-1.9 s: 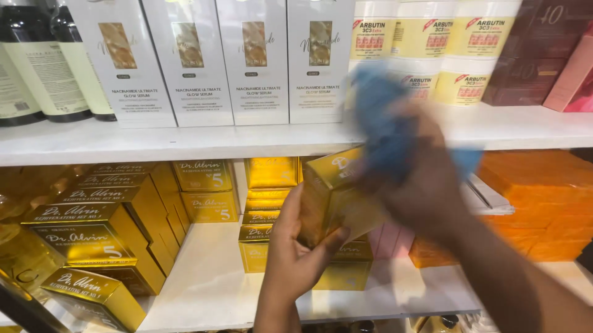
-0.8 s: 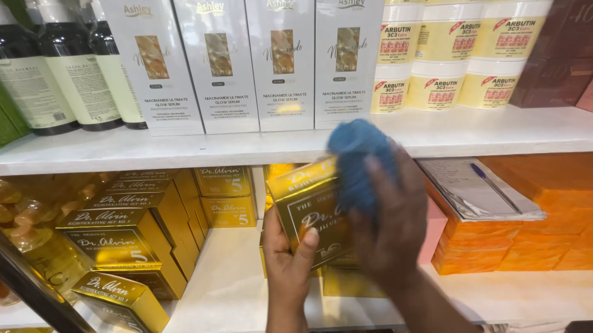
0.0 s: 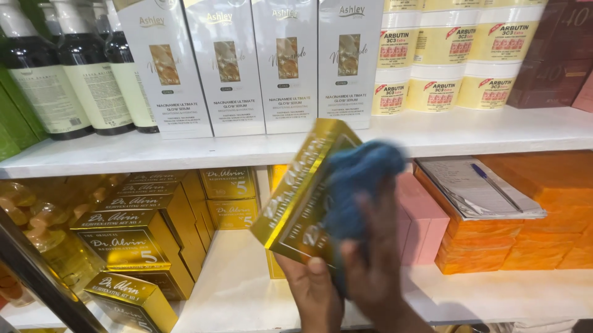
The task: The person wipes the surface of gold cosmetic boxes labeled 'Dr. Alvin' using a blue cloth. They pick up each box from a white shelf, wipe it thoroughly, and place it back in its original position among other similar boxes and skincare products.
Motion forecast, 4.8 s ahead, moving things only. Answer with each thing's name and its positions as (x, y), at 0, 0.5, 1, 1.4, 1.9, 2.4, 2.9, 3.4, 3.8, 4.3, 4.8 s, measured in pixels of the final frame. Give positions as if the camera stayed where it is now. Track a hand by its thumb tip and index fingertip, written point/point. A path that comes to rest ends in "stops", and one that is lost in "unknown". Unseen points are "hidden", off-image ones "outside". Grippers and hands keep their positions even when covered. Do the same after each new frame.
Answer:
blue cloth: (357, 190) (398, 220) (397, 205) (326, 155) (351, 168) (438, 161) (361, 197) (359, 240) (359, 213) (339, 192) (334, 194)
gold Dr. Alvin box: (310, 199) (339, 187) (324, 213) (336, 224) (364, 252) (336, 195) (341, 246) (298, 271) (250, 229) (291, 189) (298, 191)
left hand: (315, 256)/(281, 207) (351, 240)/(308, 210) (304, 232)/(262, 191) (298, 222)/(298, 200) (325, 237)/(326, 215) (325, 207)/(260, 171) (339, 257)/(308, 190) (269, 286)/(250, 228) (242, 242)/(211, 226) (279, 190)/(256, 173) (289, 195)/(269, 180)
right hand: (338, 248)/(345, 207) (370, 246)/(412, 211) (387, 226)/(386, 183) (374, 208)/(349, 196) (393, 203)/(367, 193) (426, 188)/(438, 144) (369, 222)/(336, 162) (359, 238)/(328, 218) (350, 220)/(349, 198) (346, 208)/(333, 177) (340, 208)/(327, 177)

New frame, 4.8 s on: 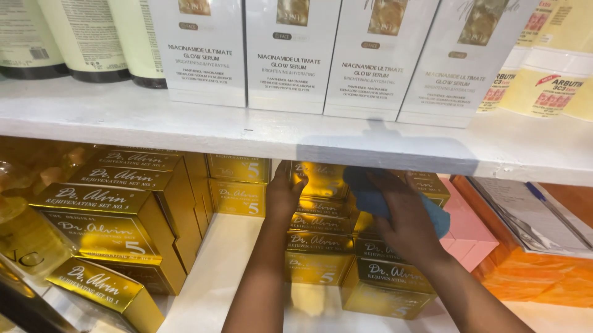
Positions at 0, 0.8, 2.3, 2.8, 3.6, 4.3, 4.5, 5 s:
blue cloth: (375, 196) (229, 149) (210, 176) (439, 237) hidden outside outside outside
gold Dr. Alvin box: (320, 180) (381, 181) stops
gold Dr. Alvin box: (239, 168) (202, 146) (192, 167) (363, 263) outside outside outside outside
left hand: (306, 183)/(283, 161) (215, 205)/(198, 191) (213, 212)/(178, 196) (309, 253)/(268, 212) outside outside outside outside
right hand: (379, 214)/(371, 173) (247, 154)/(237, 136) (228, 194)/(218, 125) (436, 249)/(430, 185) unknown

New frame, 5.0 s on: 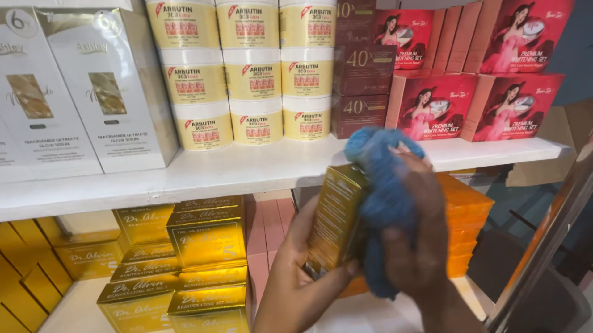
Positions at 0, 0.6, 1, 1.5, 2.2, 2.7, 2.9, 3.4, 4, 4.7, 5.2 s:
blue cloth: (385, 190) (443, 176) (425, 200) (427, 273) (467, 244) (468, 291) (437, 305) (372, 315) (193, 235) (166, 229) (145, 240)
gold Dr. Alvin box: (343, 222) (382, 217) (378, 227) (392, 185) (378, 202) (396, 228) (358, 210) (292, 269) (99, 266) (140, 231) (156, 224)
left hand: (355, 269)/(334, 194) (380, 253)/(351, 191) (400, 257)/(370, 195) (371, 220)/(335, 190) (378, 211)/(330, 179) (376, 224)/(362, 199) (339, 221)/(330, 202) (272, 273)/(260, 251) (106, 277)/(52, 272) (138, 244)/(97, 213) (146, 241)/(120, 215)
right hand: (387, 225)/(402, 178) (455, 193)/(457, 151) (425, 229)/(452, 187) (475, 235)/(445, 204) (466, 244)/(489, 207) (472, 204)/(447, 194) (436, 233)/(410, 220) (351, 259)/(333, 252) (199, 254)/(187, 227) (171, 254)/(154, 228) (154, 268)/(130, 244)

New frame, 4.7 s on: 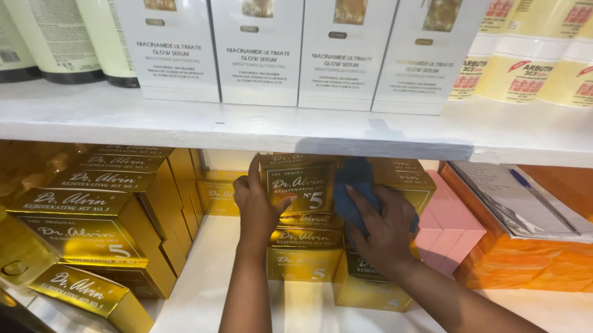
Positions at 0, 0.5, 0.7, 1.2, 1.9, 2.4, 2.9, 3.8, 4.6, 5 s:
blue cloth: (357, 194) (336, 204) (313, 208) (220, 233) (229, 213) (231, 215) (210, 233) (265, 264) outside outside
gold Dr. Alvin box: (221, 195) (221, 195) (221, 195) (221, 195) (205, 189) (207, 193) (188, 203) (215, 224) outside outside
left hand: (292, 201)/(255, 157) (293, 198)/(262, 163) (283, 199)/(248, 165) (175, 231)/(163, 219) (181, 232)/(165, 212) (183, 233)/(166, 215) (182, 230)/(161, 211) (182, 275)/(111, 248) outside outside
right hand: (353, 224)/(351, 192) (339, 238)/(326, 207) (325, 244)/(305, 212) (218, 215)/(209, 186) (222, 191)/(223, 164) (226, 187)/(217, 171) (208, 213)/(204, 184) (258, 248)/(290, 195) outside outside

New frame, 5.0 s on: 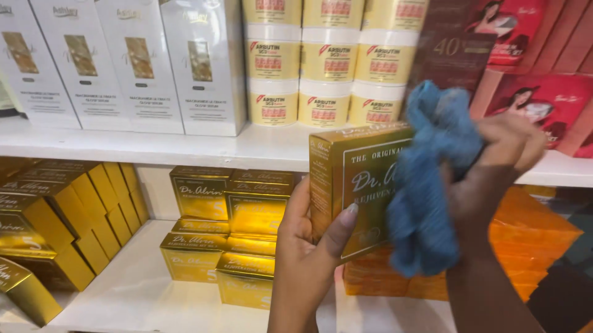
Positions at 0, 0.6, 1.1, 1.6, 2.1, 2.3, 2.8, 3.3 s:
blue cloth: (431, 176) (496, 160) (530, 160) (502, 161) (520, 184) (487, 224) (365, 231) (228, 275)
gold Dr. Alvin box: (366, 194) (433, 204) (477, 202) (460, 200) (449, 159) (438, 179) (294, 199) (220, 218)
left hand: (353, 210)/(337, 166) (403, 227)/(386, 175) (451, 239)/(426, 169) (471, 223)/(441, 162) (420, 198)/(376, 162) (411, 222)/(371, 182) (264, 219)/(264, 187) (198, 211)/(204, 199)
right hand: (422, 148)/(465, 136) (486, 195)/(510, 142) (535, 170)/(554, 128) (487, 175)/(532, 128) (459, 220)/(539, 188) (427, 250)/(495, 217) (369, 220)/(383, 199) (259, 207)/(258, 190)

